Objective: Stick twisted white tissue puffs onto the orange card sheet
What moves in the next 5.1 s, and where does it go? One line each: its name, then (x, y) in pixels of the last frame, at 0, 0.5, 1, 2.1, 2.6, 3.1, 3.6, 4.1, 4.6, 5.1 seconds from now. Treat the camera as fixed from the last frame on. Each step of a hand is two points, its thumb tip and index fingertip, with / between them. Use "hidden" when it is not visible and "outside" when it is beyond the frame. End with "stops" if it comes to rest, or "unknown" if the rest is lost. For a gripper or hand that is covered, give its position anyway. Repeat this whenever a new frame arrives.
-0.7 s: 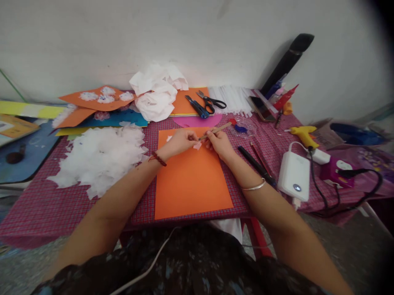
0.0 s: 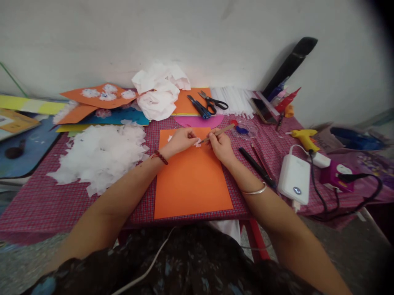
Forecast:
thin wooden stick tool: (217, 134) (221, 132) (225, 131) (220, 133) (219, 133) (221, 134) (223, 132) (216, 135) (222, 131) (220, 134)
small white tissue piece: hidden hidden hidden hidden hidden (136, 110) (197, 134) (191, 138) (202, 147) (199, 142)
left hand: (196, 140)/(194, 142) (193, 137)/(193, 139) (194, 133)/(193, 133) (120, 125)/(126, 127) unknown
right hand: (209, 132)/(208, 138) (200, 146)/(196, 147) (219, 127)/(218, 133) (210, 133)/(211, 137) (209, 133)/(210, 138) (209, 132)/(210, 138) (211, 131)/(213, 136) (205, 134)/(207, 138) (213, 128)/(213, 134) (209, 133)/(210, 138)

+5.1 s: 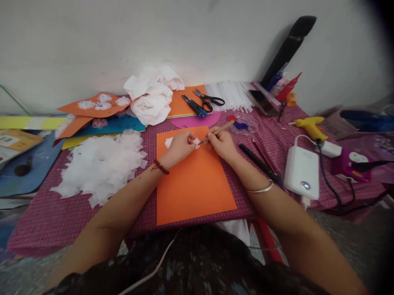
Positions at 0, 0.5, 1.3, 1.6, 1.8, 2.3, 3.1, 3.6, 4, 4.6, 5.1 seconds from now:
small white tissue piece: hidden hidden hidden hidden hidden hidden hidden (173, 144) (191, 141) (195, 142) (195, 141)
left hand: (196, 145)/(194, 142) (186, 142)/(189, 142) (178, 138)/(183, 137) (124, 127)/(132, 127) (123, 136)/(130, 132) (123, 136)/(126, 136) (125, 136)/(126, 135) (159, 144)/(156, 140) (188, 143)/(183, 146) (193, 145)/(192, 145) (194, 142)/(191, 145)
right hand: (206, 133)/(207, 137) (205, 137)/(203, 142) (211, 130)/(212, 134) (208, 132)/(210, 136) (208, 132)/(210, 136) (208, 132)/(210, 136) (207, 132)/(209, 137) (208, 131)/(209, 136) (203, 134)/(204, 141) (209, 129)/(208, 135) (201, 137)/(201, 144)

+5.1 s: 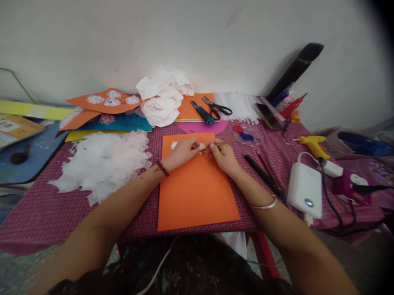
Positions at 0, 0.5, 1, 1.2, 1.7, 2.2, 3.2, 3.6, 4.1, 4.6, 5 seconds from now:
thin wooden stick tool: (219, 143) (206, 156) (229, 140) (228, 141) (225, 141) (227, 140) (227, 139) (225, 139) (232, 138) (219, 144) (212, 149)
left hand: (200, 148)/(197, 151) (194, 146)/(196, 148) (198, 149)/(202, 151) (195, 151)/(198, 153) (134, 133)/(140, 131) (134, 127)/(132, 129) (197, 150)/(195, 148) (198, 153)/(195, 151) (200, 149)/(200, 151) (196, 140)/(197, 142) (191, 143)/(192, 144)
right hand: (210, 144)/(208, 151) (204, 157)/(199, 157) (221, 136)/(219, 142) (220, 137)/(219, 142) (218, 138)/(216, 143) (218, 138)/(216, 144) (216, 138)/(217, 144) (214, 138)/(216, 142) (221, 133)/(220, 141) (212, 142)/(210, 148) (207, 149)/(204, 151)

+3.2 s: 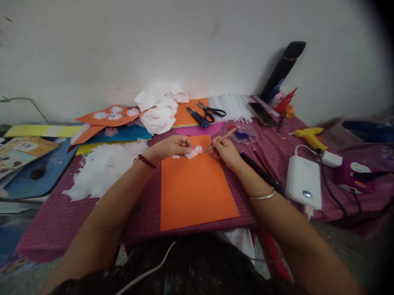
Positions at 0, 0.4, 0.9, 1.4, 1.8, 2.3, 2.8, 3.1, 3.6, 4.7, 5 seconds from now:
thin wooden stick tool: (220, 139) (219, 140) (225, 138) (213, 145) (208, 150) (223, 139) (221, 140) (220, 140) (218, 144) (217, 141) (219, 140)
small white tissue piece: (191, 153) (191, 155) (199, 153) (197, 149) (197, 149) hidden hidden hidden hidden hidden hidden
small white tissue piece: hidden hidden hidden hidden hidden hidden hidden hidden (188, 142) (197, 148) (198, 149)
left hand: (192, 152)/(190, 151) (194, 155)/(191, 153) (196, 151)/(197, 153) (192, 144)/(194, 145) (188, 146)/(189, 147) (185, 144)/(187, 147) (133, 142)/(141, 138) (132, 139)/(136, 139) (185, 143)/(187, 142) (194, 153)/(193, 155) (198, 150)/(194, 152)
right hand: (210, 139)/(212, 145) (208, 139)/(211, 143) (214, 134)/(215, 142) (207, 144)/(206, 149) (203, 150)/(200, 153) (212, 138)/(214, 144) (210, 140)/(212, 145) (210, 140)/(211, 146) (205, 145)/(209, 149) (206, 140)/(207, 146) (208, 139)/(210, 144)

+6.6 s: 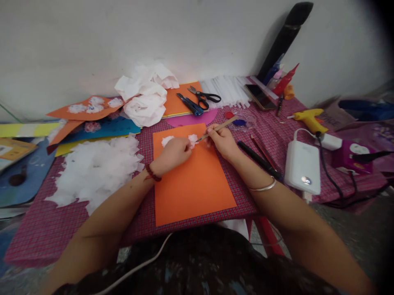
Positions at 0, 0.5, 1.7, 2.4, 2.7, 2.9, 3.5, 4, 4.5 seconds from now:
thin wooden stick tool: (217, 129) (214, 132) (205, 140) (206, 134) (214, 129) (213, 131) (210, 134) (212, 131) (207, 136)
small white tissue piece: (191, 146) (187, 148) (188, 143) (186, 140) (174, 129) (177, 133) (180, 145) (191, 142) (191, 139)
left hand: (188, 149)/(187, 153) (187, 148)/(184, 153) (193, 143)/(189, 149) (185, 139)/(184, 138) (176, 131)/(170, 129) (180, 135)/(174, 133) (182, 144)/(179, 143) (191, 143)/(189, 146) (190, 141)/(189, 144)
right hand: (205, 126)/(206, 134) (201, 131)/(203, 140) (199, 141)/(200, 145) (201, 137)/(200, 137) (204, 129)/(203, 137) (203, 130)/(203, 138) (199, 133)/(199, 136) (202, 129)/(202, 134) (198, 138)/(196, 144)

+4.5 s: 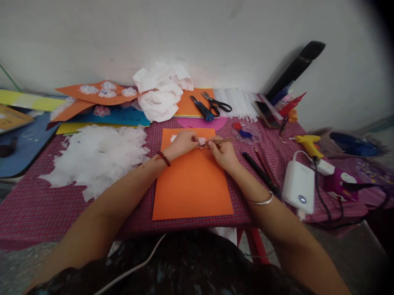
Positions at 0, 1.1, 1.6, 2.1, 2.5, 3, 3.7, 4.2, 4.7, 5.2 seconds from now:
thin wooden stick tool: (217, 142) (228, 137) (228, 137) (225, 136) (223, 138) (223, 137) (218, 140) (231, 136) (225, 133) (226, 132)
small white tissue piece: hidden hidden hidden hidden (197, 140) (199, 149) (202, 142) stops
left hand: (197, 144)/(197, 146) (201, 140)/(203, 142) (136, 130)/(140, 127) unknown
right hand: (208, 142)/(204, 147) (219, 134)/(217, 139) (217, 134)/(216, 140) (219, 131)/(218, 139) (211, 138)/(212, 142) (212, 135)/(212, 139) (211, 141)/(207, 145) (220, 133)/(217, 138) (218, 129)/(215, 134) (218, 129)/(215, 134)

